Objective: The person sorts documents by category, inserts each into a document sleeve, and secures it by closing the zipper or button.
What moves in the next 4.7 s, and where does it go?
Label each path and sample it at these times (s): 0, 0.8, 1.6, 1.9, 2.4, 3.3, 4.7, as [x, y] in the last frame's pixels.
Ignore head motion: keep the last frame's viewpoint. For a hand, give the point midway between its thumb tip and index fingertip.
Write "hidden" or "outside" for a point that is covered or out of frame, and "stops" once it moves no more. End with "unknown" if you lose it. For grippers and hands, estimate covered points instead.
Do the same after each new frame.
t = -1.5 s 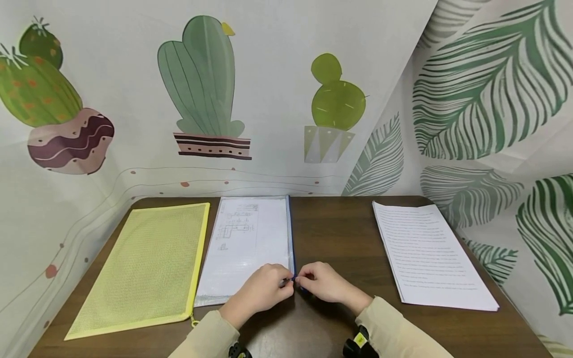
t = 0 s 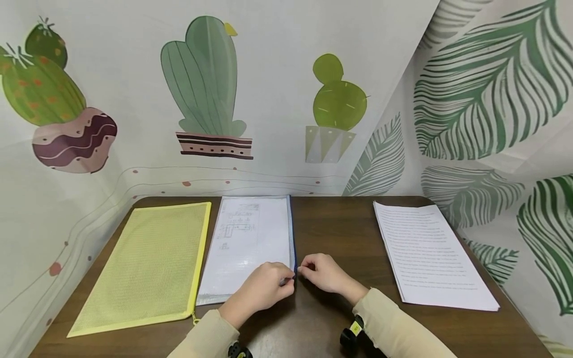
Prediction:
right hand: [302, 273] [301, 267] [300, 259] [300, 257] [301, 254] [300, 247] [302, 240]

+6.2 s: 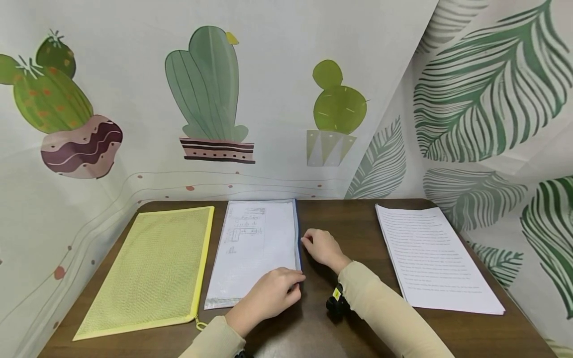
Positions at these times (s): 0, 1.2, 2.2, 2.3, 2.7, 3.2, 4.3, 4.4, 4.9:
left hand: [303, 283] [305, 284] [304, 288] [303, 289] [304, 288] [304, 290] [307, 294] stops
right hand: [304, 241] [305, 235] [307, 231] [306, 231] [307, 229] [309, 228] [312, 220] stops

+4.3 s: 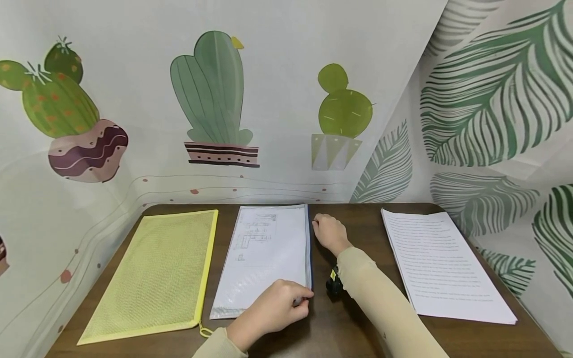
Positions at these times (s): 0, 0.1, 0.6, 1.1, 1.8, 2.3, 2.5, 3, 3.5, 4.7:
left hand: [312, 301] [311, 301] [311, 302] [310, 302] [311, 304] [309, 308] [309, 311] [308, 319] [310, 314] [312, 306]
right hand: [316, 224] [317, 223] [316, 220] [317, 217] [319, 211] [320, 211] [320, 210] [322, 209] [321, 211] [319, 220]

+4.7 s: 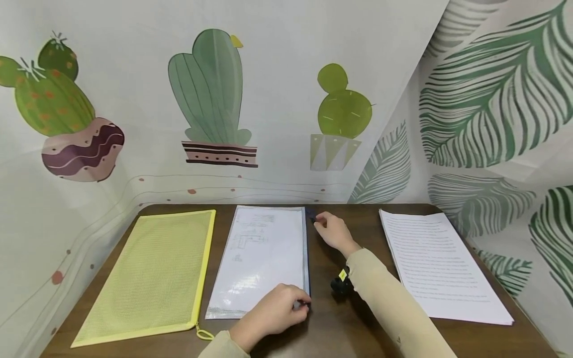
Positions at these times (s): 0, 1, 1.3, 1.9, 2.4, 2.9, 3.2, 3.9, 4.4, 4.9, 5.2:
left hand: [310, 307] [288, 274] [281, 272] [263, 263] [249, 263] [236, 262] [230, 261] [216, 260] [212, 262] [206, 265] [203, 272]
right hand: [318, 221] [329, 227] [336, 228] [351, 232] [364, 234] [380, 237] [388, 243] [407, 250] [421, 253] [443, 257] [455, 261]

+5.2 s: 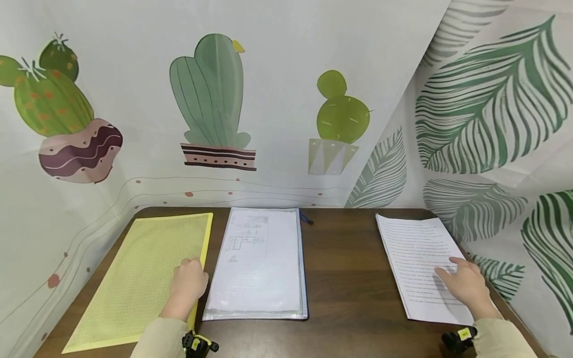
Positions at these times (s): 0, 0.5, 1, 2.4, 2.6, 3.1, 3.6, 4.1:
stack of printed text pages: [431, 266] [431, 266] [429, 266] [427, 263] [427, 263] [425, 262] [416, 264] [408, 265]
right hand: [450, 264] [466, 269] [469, 277] [472, 276] [476, 273] [475, 271] [463, 273] [454, 275]

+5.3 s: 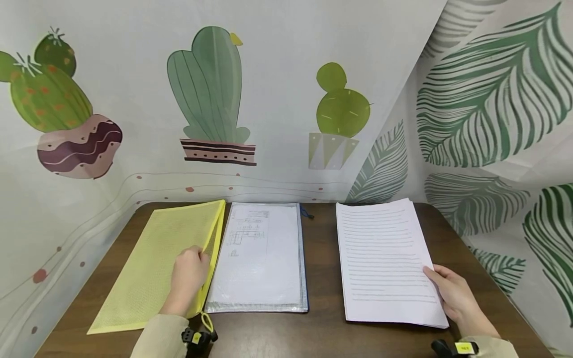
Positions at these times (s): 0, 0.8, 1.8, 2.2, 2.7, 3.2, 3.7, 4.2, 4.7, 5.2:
yellow mesh document sleeve: [167, 265] [176, 262] [181, 259] stops
stack of printed text pages: [385, 259] [365, 258] [335, 260] [323, 259] [310, 260] [299, 263] [284, 267] [278, 267] stops
left hand: [203, 256] [209, 253] [212, 250] [212, 250] [213, 250] [214, 248] [216, 248] [218, 251] stops
right hand: [425, 268] [404, 266] [374, 261] [360, 258] [347, 257] [335, 257] [322, 258] [315, 255] stops

